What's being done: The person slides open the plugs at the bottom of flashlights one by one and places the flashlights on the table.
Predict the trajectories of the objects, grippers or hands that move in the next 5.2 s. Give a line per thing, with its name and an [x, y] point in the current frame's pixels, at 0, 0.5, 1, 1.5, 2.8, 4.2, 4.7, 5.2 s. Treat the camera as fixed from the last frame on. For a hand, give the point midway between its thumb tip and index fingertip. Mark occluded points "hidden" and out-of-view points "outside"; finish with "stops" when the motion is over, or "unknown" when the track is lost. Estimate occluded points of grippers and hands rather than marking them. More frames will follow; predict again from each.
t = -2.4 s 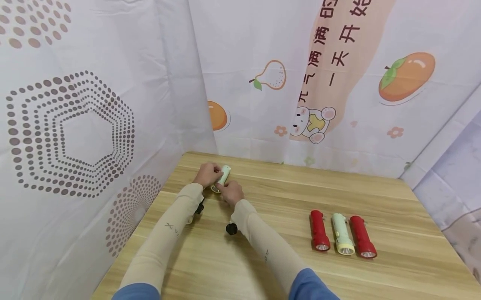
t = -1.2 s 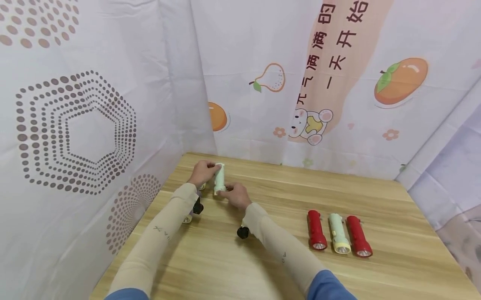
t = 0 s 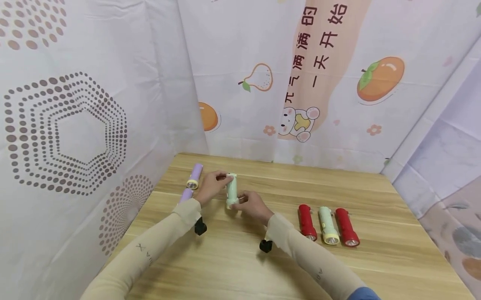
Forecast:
pale green flashlight: [232, 191] [237, 199] [243, 208] [249, 215] [254, 224] stops
left hand: [229, 176] [235, 184] [241, 193] [248, 202] [254, 217] stops
right hand: [230, 204] [236, 213] [242, 222] [248, 229] [249, 233] stops

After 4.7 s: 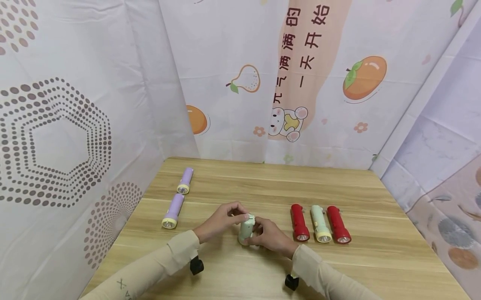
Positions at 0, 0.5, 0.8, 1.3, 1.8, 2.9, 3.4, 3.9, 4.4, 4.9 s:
pale green flashlight: [246, 229] [246, 229] [246, 229] [245, 229] [246, 229] [249, 223] [258, 218] [268, 217] [273, 219] [276, 220]
left hand: [247, 218] [247, 219] [247, 219] [247, 219] [247, 224] [248, 208] [256, 202] [265, 203] [271, 205] [272, 206]
right hand: [243, 235] [243, 236] [242, 236] [242, 236] [241, 238] [250, 240] [260, 236] [267, 236] [272, 235] [275, 234]

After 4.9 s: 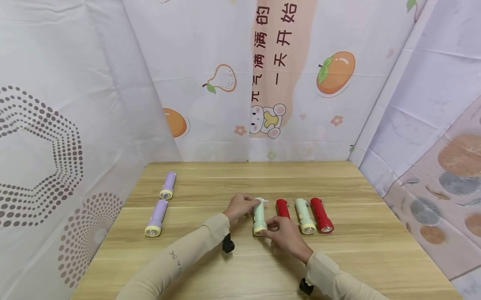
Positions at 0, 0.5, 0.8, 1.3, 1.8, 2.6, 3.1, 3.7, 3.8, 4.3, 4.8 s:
left hand: [257, 204] [257, 206] [257, 206] [255, 207] [246, 209] [234, 228] [216, 217] [183, 199] [178, 197] [155, 194] [148, 194]
right hand: [261, 231] [261, 229] [261, 229] [261, 229] [261, 224] [252, 234] [238, 233] [220, 227] [217, 227] [199, 230] [182, 234]

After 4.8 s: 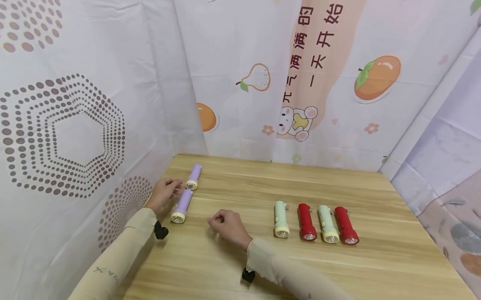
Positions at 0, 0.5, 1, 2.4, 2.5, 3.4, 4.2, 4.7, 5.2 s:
purple flashlight: [183, 205] [183, 205] [183, 205] [181, 205] [181, 205] [187, 207] [211, 213] [229, 218] [239, 222]
left hand: [177, 183] [177, 185] [179, 187] [181, 191] [181, 191] [186, 193] [208, 199] [225, 202] [236, 206]
right hand: [207, 225] [193, 221] [180, 218] [175, 221] [174, 222] [181, 224] [209, 231] [227, 234] [237, 240]

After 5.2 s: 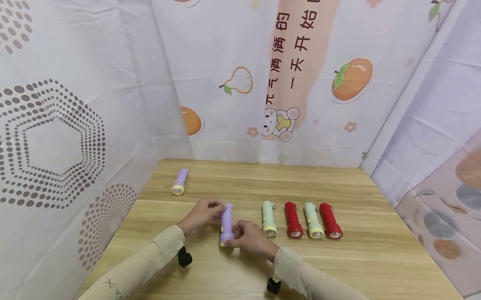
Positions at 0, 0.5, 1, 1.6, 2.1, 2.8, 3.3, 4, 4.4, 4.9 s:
purple flashlight: [226, 224] [227, 225] [228, 225] [229, 226] [231, 231] [230, 236] stops
left hand: [224, 209] [224, 209] [224, 209] [225, 212] [227, 222] [227, 232] [227, 228] stops

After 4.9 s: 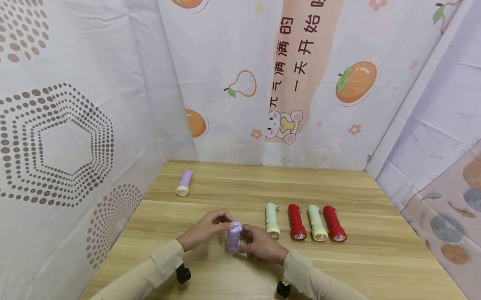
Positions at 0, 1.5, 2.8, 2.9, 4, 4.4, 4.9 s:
purple flashlight: [234, 238] [234, 237] [234, 237] [234, 237] [235, 230] [237, 226] [244, 220]
left hand: [232, 227] [233, 227] [233, 226] [233, 227] [233, 217] [235, 210] [243, 203]
right hand: [231, 245] [229, 243] [230, 245] [230, 245] [234, 247] [238, 245] [243, 239]

